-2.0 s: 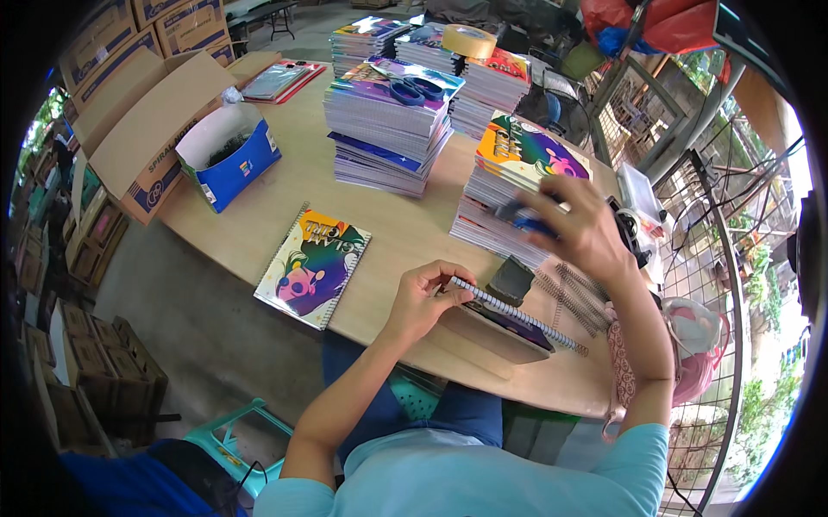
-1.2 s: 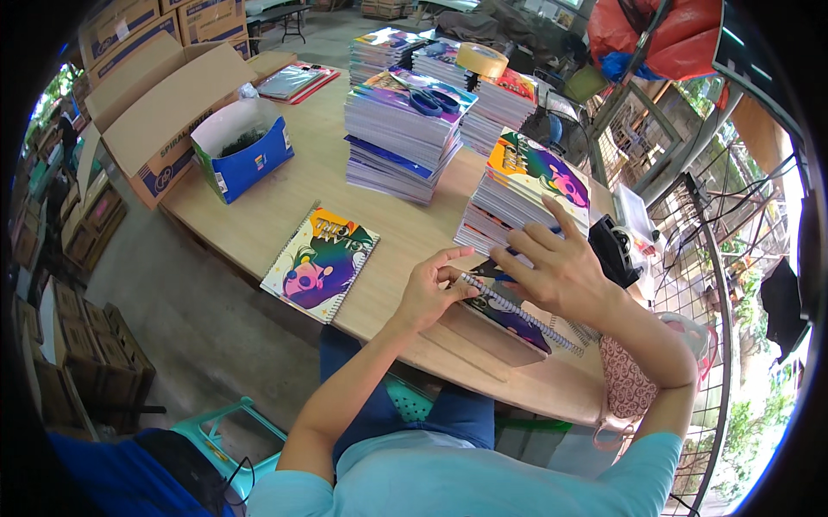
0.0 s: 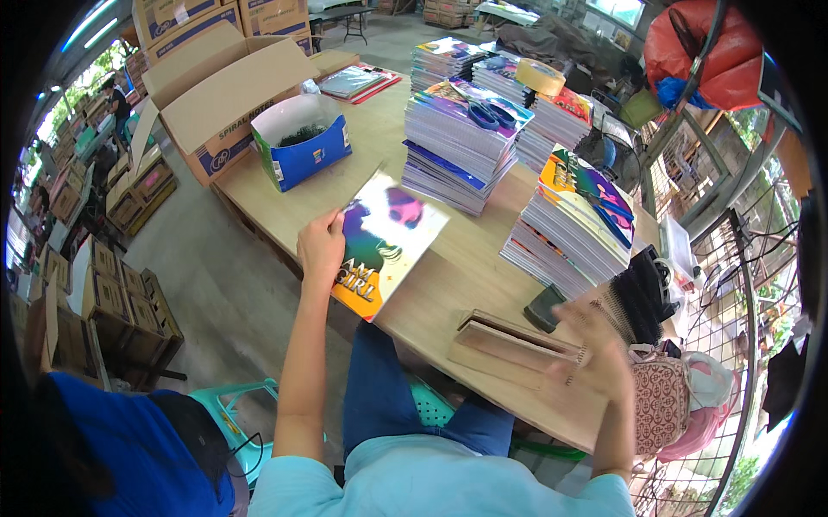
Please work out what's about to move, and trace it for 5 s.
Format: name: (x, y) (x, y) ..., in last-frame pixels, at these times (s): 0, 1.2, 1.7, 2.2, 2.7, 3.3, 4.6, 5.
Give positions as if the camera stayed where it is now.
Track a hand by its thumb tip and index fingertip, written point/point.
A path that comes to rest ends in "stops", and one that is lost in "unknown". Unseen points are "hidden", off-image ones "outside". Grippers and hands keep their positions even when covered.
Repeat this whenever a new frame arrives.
Glam Girl notebook: (587, 194) (576, 146) (492, 235) (533, 309) (534, 313) (534, 313) (510, 309) (508, 306)
blue-handled pliers: (605, 203) (593, 191) (607, 212) stops
left hand: (340, 217)/(338, 208) (523, 129)/(517, 112) (434, 238)/(425, 208) (477, 305)/(467, 269) (533, 344)/(527, 295) (461, 272)/(453, 227) (559, 352)/(567, 345) (564, 348)/(572, 342)
right hand: (560, 359)/(562, 309) (591, 205)/(600, 197) (527, 269)/(533, 252) (550, 343)/(564, 324) (587, 316)/(597, 322) (597, 353)/(586, 329) (573, 362)/(579, 346) (575, 360)/(580, 349)

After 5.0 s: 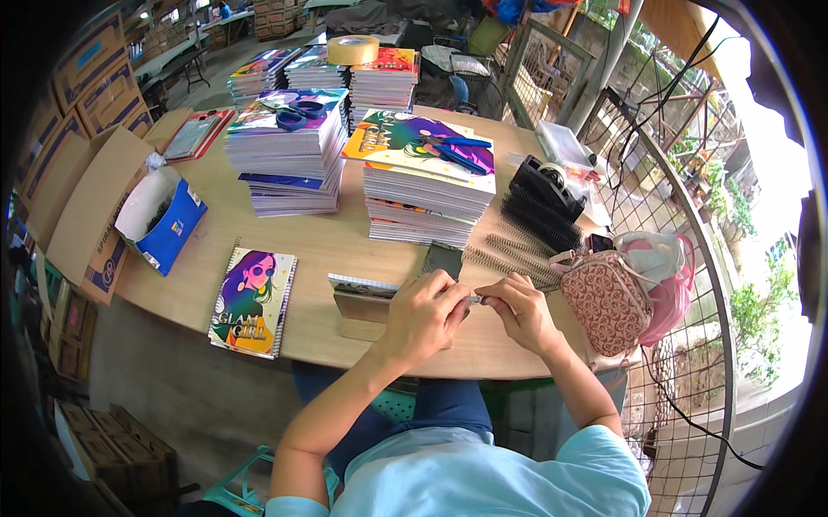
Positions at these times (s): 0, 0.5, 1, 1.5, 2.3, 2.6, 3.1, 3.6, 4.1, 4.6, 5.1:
Glam Girl notebook: (386, 290) (387, 291) (389, 295) (389, 288) (394, 296) (402, 295) (423, 301) (422, 299) (420, 296) (424, 295) (419, 302)
dark green rubber pad: (442, 261) (442, 261) (440, 263) (452, 253) (479, 271) (448, 277) (452, 262) (419, 273) (392, 261) (400, 256) (395, 267)
black spiral coil: (489, 301) (489, 304) (501, 319) (493, 307) (483, 305) (469, 306) (477, 297) (462, 297) (443, 289) (445, 289) (433, 294)
left hand: (464, 303)/(468, 294) (459, 305)/(469, 290) (474, 316)/(474, 308) (463, 309)/(460, 295) (443, 306)/(435, 278) (405, 295)/(371, 272) (419, 300)/(390, 280) (411, 291)/(386, 269) (372, 289)/(355, 256) (376, 291)/(351, 251) (373, 288)/(363, 279)
right hand: (486, 307)/(483, 295) (480, 315)/(477, 293) (452, 285)/(438, 261) (459, 285)/(436, 262) (499, 256)/(464, 272) (451, 284)/(440, 280) (443, 273)/(434, 269) (422, 270)/(417, 269) (398, 265)/(407, 257) (399, 279)/(393, 261) (428, 207)/(431, 193)

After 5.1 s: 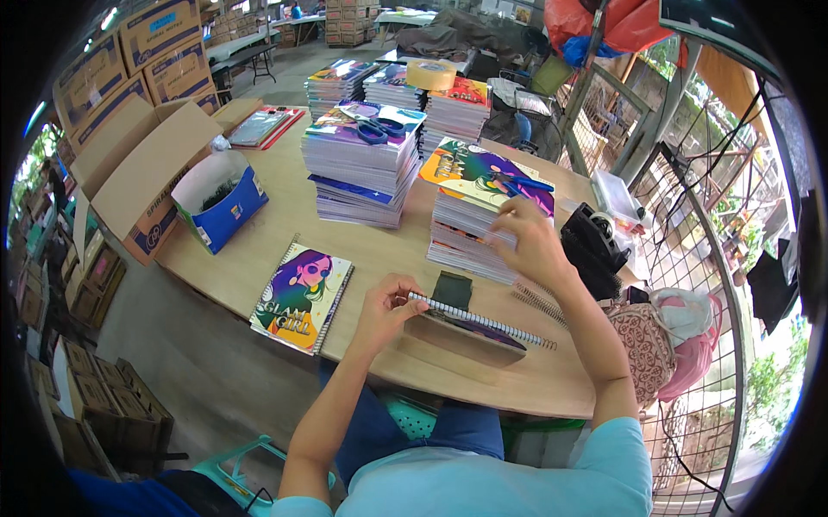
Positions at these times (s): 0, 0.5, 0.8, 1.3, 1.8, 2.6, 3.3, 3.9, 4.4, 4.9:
Glam Girl notebook: (468, 326) (475, 322) (473, 321) (472, 316) (456, 278) (321, 262) (313, 298) (300, 298) stops
Glam Girl notebook: (488, 176) (488, 176) (488, 176) (488, 176) (488, 176) (488, 176) (488, 176) (488, 180) (393, 121) (376, 268)
blue-handled pliers: (517, 185) (520, 181) (453, 263) (461, 283) (509, 178) (510, 183) (510, 183) (510, 183) (504, 180) (517, 186)
black spiral coil: (481, 321) (487, 316) (487, 317) (491, 309) (447, 299) (372, 280) (342, 310) (339, 310) stops
left hand: (426, 306)/(419, 296) (432, 300)/(429, 285) (431, 302)/(424, 273) (433, 298)/(419, 267) (427, 263)/(434, 240) (285, 259)/(279, 237) (281, 285)/(275, 268) (433, 157)/(412, 142) (347, 120)/(332, 100) (352, 285)/(329, 252)
right hand: (491, 239)/(495, 226) (516, 194)/(519, 166) (465, 285)/(434, 265) (460, 299)/(459, 281) (508, 187)/(512, 165) (353, 278)/(363, 246) (352, 351)/(362, 295) (485, 259)/(483, 226) (496, 178)/(519, 140) (423, 274)/(426, 264)

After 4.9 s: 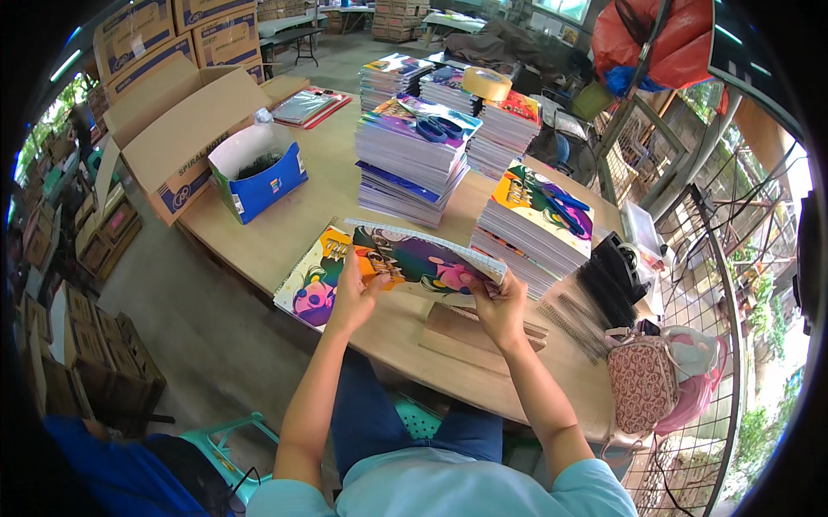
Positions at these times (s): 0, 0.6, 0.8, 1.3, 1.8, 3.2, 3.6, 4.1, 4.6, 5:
Glam Girl notebook: (424, 262) (471, 284) (513, 318) (491, 312) (466, 300) (468, 314) (466, 306) (471, 298) (473, 309) (483, 315)
dark green rubber pad: (483, 292) (483, 292) (483, 292) (483, 292) (483, 292) (483, 292) (476, 291) (507, 300) (544, 311) (525, 301)
black spiral coil: hidden hidden hidden (562, 303) (557, 327) (538, 351) (564, 367) (569, 348) (550, 340) (547, 336)
left hand: (388, 276)/(369, 239) (426, 295)/(417, 258) (460, 318)/(446, 271) (510, 349)/(506, 304) (531, 327)/(535, 323) (529, 351)/(538, 337) (547, 355)/(544, 338) (538, 351)/(541, 332) (511, 328)/(512, 314) (501, 325)/(492, 294)
right hand: (465, 275)/(470, 266) (507, 302)/(509, 292) (533, 339)/(542, 322) (565, 311)/(567, 306) (548, 330)/(547, 319) (534, 355)/(538, 334) (483, 294)/(487, 281) (541, 315)/(533, 303) (539, 320)/(529, 315) (534, 309)/(522, 301)

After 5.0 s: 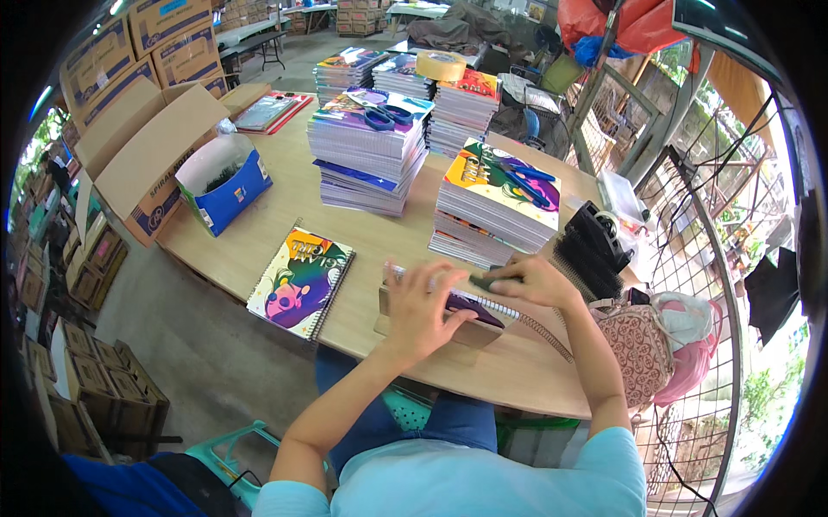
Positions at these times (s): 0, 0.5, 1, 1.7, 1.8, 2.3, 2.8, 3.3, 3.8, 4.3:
Glam Girl notebook: (449, 300) (466, 304) (469, 306) (469, 305) (472, 303) (469, 307) (472, 308) (474, 307) (473, 304) (419, 228)
blue-handled pliers: (523, 177) (523, 177) (523, 177) (523, 177) (523, 177) (523, 177) (523, 159) (443, 244) (474, 266) (517, 175)
dark green rubber pad: (492, 282) (517, 287) (471, 283) (471, 262) (446, 271) (448, 282) stops
black spiral coil: (520, 317) (525, 319) (511, 313) (491, 300) (488, 300) (486, 301) (484, 298) (486, 301) (482, 294) (432, 175)
left hand: (470, 309)/(454, 277) (472, 308)/(443, 280) (469, 310)/(443, 277) (425, 289)/(419, 267) (426, 287)/(414, 259) (431, 297)/(422, 259) (436, 289)/(435, 277) (440, 288)/(436, 281) (441, 285)/(434, 270) (372, 199)/(380, 179)
right hand: (504, 290)/(493, 282) (501, 291)/(497, 281) (485, 287)/(477, 285) (467, 265)/(462, 268) (453, 272)/(463, 270) (514, 210)/(513, 195) (520, 173)/(519, 150) (455, 273)/(429, 260) (472, 278)/(469, 258) (520, 192)/(527, 167)

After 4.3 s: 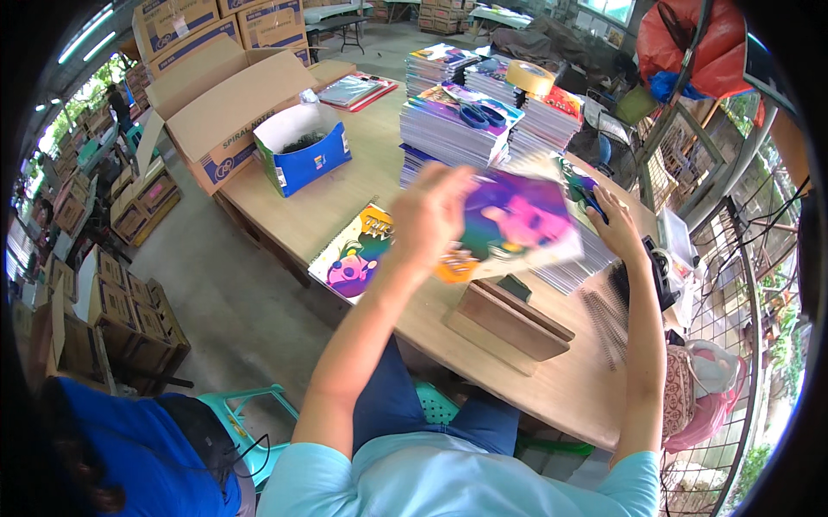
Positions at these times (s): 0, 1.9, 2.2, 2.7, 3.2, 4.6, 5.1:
Glam Girl notebook: (502, 225) (361, 255) stops
Glam Girl notebook: (577, 189) (478, 225) (460, 251) (513, 302) (523, 296) (514, 292) (509, 295)
blue-handled pliers: (587, 194) (605, 211) stops
black spiral coil: (524, 177) hidden hidden (397, 276) stops
black spiral coil: hidden hidden hidden hidden (594, 299) (587, 334) (585, 346)
left hand: (461, 189)/(473, 173) (422, 224)/(421, 207) (421, 248)/(420, 238) (460, 301)/(451, 261) (564, 329)/(571, 314) (561, 328)/(566, 322) (567, 344)/(576, 325)
right hand: (588, 211)/(597, 189) (527, 258)/(529, 245) (508, 277)/(513, 270) (580, 325)/(579, 306) (592, 300)/(591, 294) (578, 336)/(582, 318) (583, 317)/(581, 296)

